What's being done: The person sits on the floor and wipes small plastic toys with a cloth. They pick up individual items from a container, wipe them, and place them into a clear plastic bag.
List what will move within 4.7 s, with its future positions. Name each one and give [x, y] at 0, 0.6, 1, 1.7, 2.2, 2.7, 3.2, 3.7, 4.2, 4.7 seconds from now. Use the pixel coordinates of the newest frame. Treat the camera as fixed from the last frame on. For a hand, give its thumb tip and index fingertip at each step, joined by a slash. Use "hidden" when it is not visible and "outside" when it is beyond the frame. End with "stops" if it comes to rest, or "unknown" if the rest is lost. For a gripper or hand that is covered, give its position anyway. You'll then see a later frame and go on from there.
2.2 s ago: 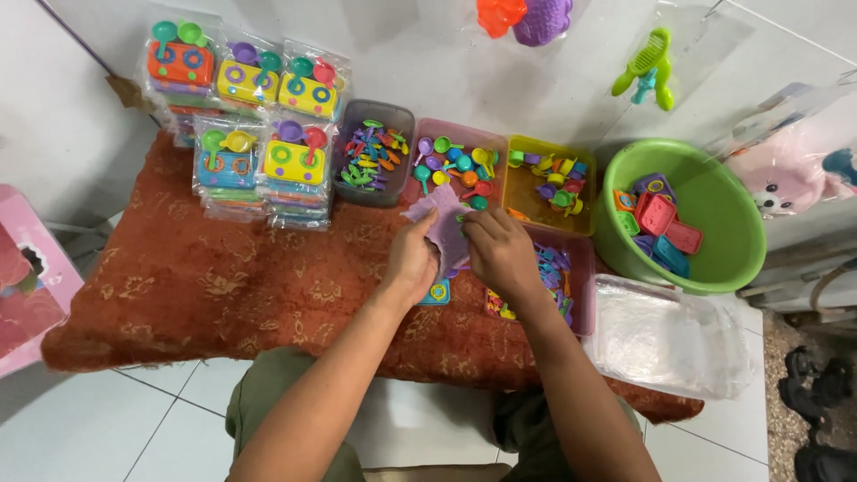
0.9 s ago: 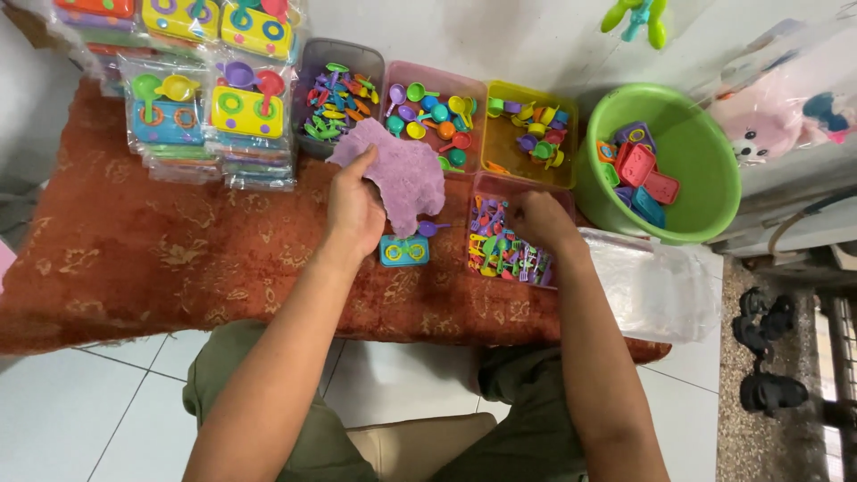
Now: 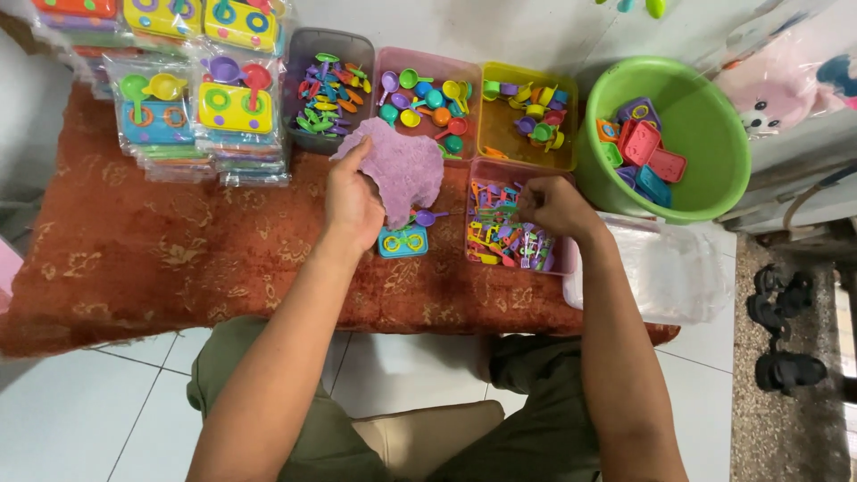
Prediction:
purple and white cloth: [399, 166] [401, 166] [397, 167] [441, 192] [432, 201] [436, 323] [415, 368] [426, 369] [426, 355] [425, 353]
yellow toy utensil set: hidden hidden hidden [454, 206] [443, 212] [417, 325] [413, 391] [419, 395] [418, 376] [416, 384]
left hand: [370, 130]/[378, 129] [375, 134]/[380, 134] [368, 130]/[374, 132] [454, 169]/[459, 182] [445, 188]/[434, 182] [405, 301]/[392, 283] [409, 379]/[406, 374] [415, 374]/[404, 344] [414, 343]/[410, 336] [422, 349]/[413, 340]
right hand: [516, 216]/[520, 213] [489, 238]/[486, 235] [491, 230]/[493, 231] [462, 211]/[462, 206] [479, 175]/[479, 170] [440, 325]/[424, 302] [439, 355]/[436, 353] [440, 357]/[439, 353] [443, 348]/[438, 344] [435, 343]/[442, 344]

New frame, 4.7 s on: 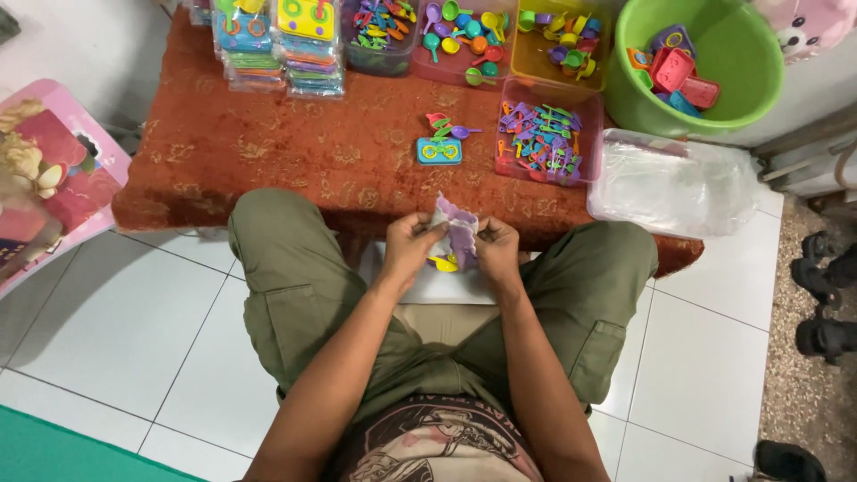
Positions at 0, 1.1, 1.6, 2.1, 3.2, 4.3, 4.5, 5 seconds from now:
purple and white cloth: [454, 233] [453, 218] stops
yellow toy utensil set: [445, 260] [449, 206] [450, 210] [446, 211] [452, 203] stops

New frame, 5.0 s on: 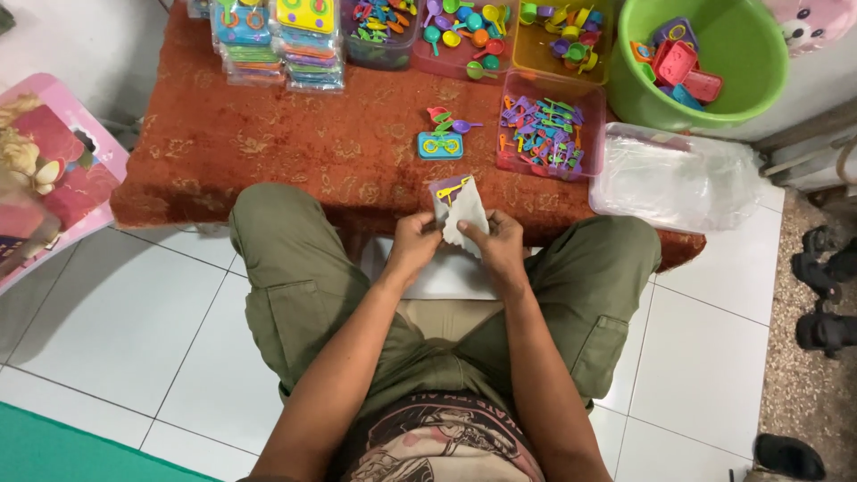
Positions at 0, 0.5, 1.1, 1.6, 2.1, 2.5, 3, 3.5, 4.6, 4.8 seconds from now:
purple and white cloth: [461, 212] [455, 209] [453, 217] [453, 214] [457, 228] [451, 226] [450, 233] [450, 227] [449, 226] [419, 205]
yellow toy utensil set: [451, 194] [450, 198] [454, 213] [452, 213] [456, 234] [449, 229] [450, 228] [450, 225] [455, 232] [465, 206]
left hand: [447, 230]/[454, 224] [454, 217]/[448, 213] [458, 219]/[449, 227] [455, 216]/[449, 224] [461, 229]/[458, 225] [450, 211]/[446, 228] [434, 189]/[448, 211] [447, 214]/[433, 202] [441, 211]/[440, 210] [399, 189]/[404, 188]
right hand: [458, 223]/[470, 220] [467, 219]/[468, 214] [464, 221]/[469, 216] [466, 214]/[463, 215] [470, 212]/[474, 205] [464, 219]/[473, 213] [467, 217]/[471, 210] [461, 218]/[467, 209] [470, 212]/[473, 218] [494, 204]/[491, 208]

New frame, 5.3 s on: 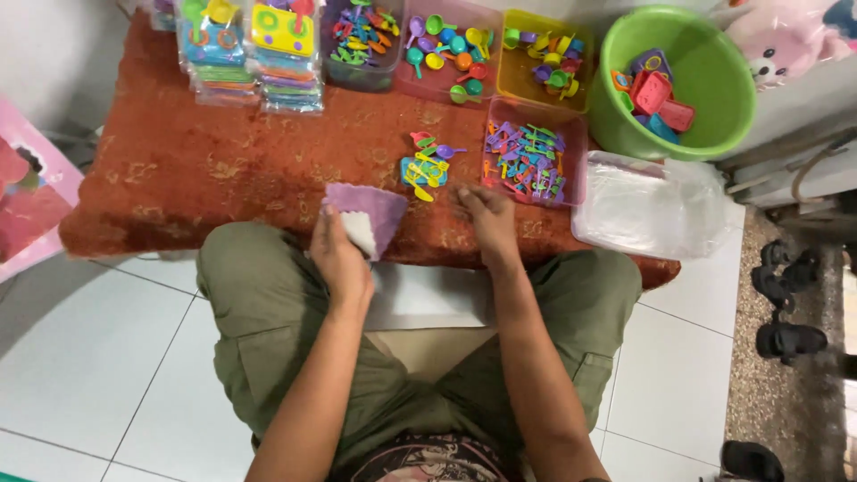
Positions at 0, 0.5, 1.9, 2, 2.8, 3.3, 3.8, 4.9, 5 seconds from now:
purple and white cloth: [364, 218] [316, 167] [307, 175] stops
blue toy stove: [423, 171] [423, 171] [423, 171] [423, 171] [426, 163] [427, 158] [453, 121] [439, 128] [433, 132]
clear plastic bag: hidden hidden [411, 212] [404, 202] [392, 186] [392, 191] [407, 217] [423, 228] [421, 228]
left hand: [334, 205]/[338, 199] [303, 133]/[253, 132] [428, 188]/[409, 176] [403, 169]/[402, 178] [388, 154]/[391, 154] [385, 158]/[396, 154] [416, 177]/[424, 175] [438, 187]/[437, 188] [438, 185]/[439, 187]
right hand: [460, 191]/[457, 187] [596, 192]/[597, 193] [413, 292]/[414, 291] [415, 294]/[413, 289] [403, 188]/[401, 162] [433, 159]/[426, 141] [472, 123]/[476, 94] [456, 134]/[471, 121] [450, 140]/[466, 129]

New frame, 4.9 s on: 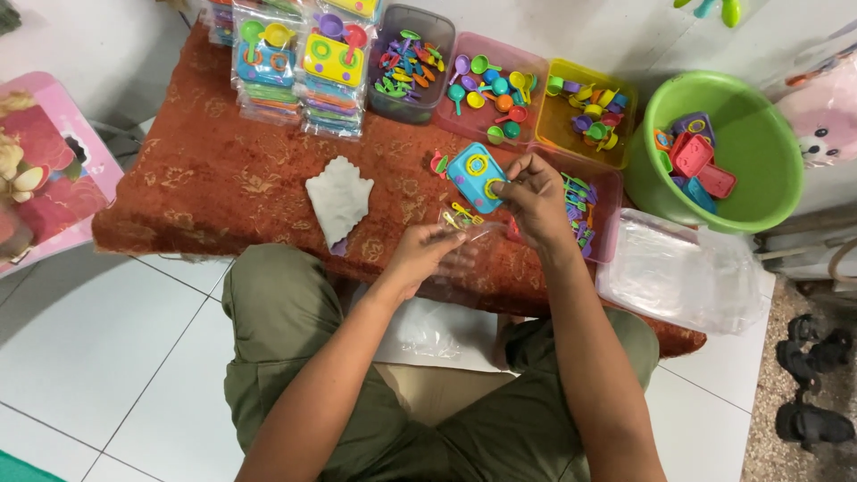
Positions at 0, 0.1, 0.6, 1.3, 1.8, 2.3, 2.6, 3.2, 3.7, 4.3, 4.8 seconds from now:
blue toy stove: [478, 178] [473, 183] [479, 199] [476, 210] [477, 216] [468, 223] [468, 232] [478, 231] [499, 260] [512, 306] [500, 312]
clear plastic bag: [449, 274] [447, 275] [450, 272] [457, 270] [459, 270] [460, 262] [459, 263] [466, 258] [497, 251] [521, 273] [521, 262]
left hand: [470, 237]/[468, 235] [470, 235]/[470, 235] [472, 229]/[470, 233] [469, 220]/[465, 232] [465, 203]/[474, 223] [472, 232]/[465, 220] [478, 239]/[470, 221] [475, 251]/[474, 231] [465, 277]/[469, 262] [470, 299]/[472, 258] [468, 286]/[464, 228]
right hand: [494, 186]/[511, 175] [488, 192]/[505, 183] [485, 220]/[502, 192] [481, 213]/[486, 188] [480, 215]/[482, 194] [477, 209]/[484, 200] [479, 208]/[485, 202] [480, 228]/[486, 213] [515, 242]/[522, 241] [548, 255]/[558, 249] [550, 252]/[557, 249]

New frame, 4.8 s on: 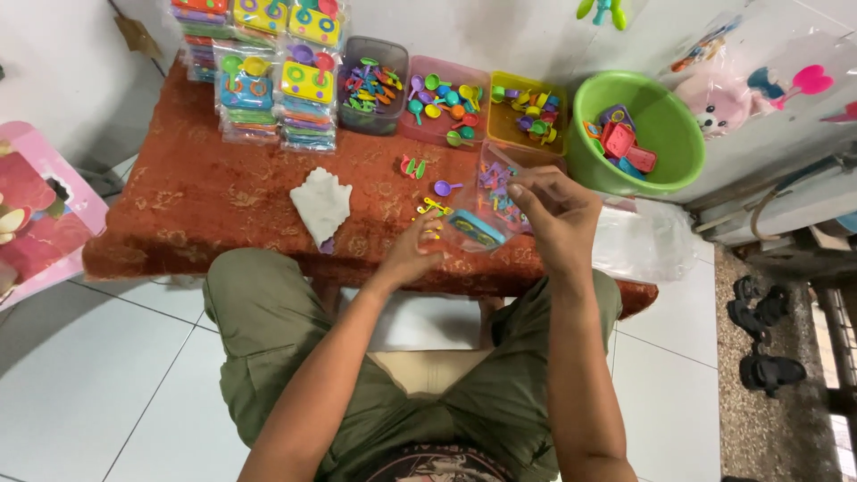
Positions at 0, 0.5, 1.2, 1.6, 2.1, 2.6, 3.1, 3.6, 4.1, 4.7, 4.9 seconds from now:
blue toy stove: [475, 230] [459, 241] [421, 232] [399, 226] [400, 227] [403, 242] [421, 269] [435, 268] [442, 264] [453, 214] [455, 193]
clear plastic bag: [487, 201] [474, 203] [403, 173] [375, 167] [378, 166] [392, 180] [447, 212] [453, 218] [450, 204] [474, 154] [477, 134]
small green toy piece: hidden hidden hidden hidden hidden [441, 193] [484, 158] [476, 186] [464, 179] [493, 133] [505, 105]
left hand: [448, 260]/[438, 212] [454, 240]/[452, 223] [419, 204]/[415, 174] [367, 172]/[384, 158] [374, 169]/[394, 161] [390, 172]/[408, 172] [446, 208]/[448, 211] [466, 212]/[469, 207] [453, 198]/[461, 192] [457, 214]/[459, 190] [459, 187]/[469, 170]
right hand: [508, 188]/[514, 186] [481, 187]/[486, 184] [389, 175]/[397, 152] [432, 195]/[429, 190] [418, 187]/[420, 181] [447, 196]/[443, 188] [489, 160]/[498, 153] [481, 181]/[475, 174] [463, 185]/[470, 153] [502, 120]/[500, 116] [517, 85]/[511, 66]

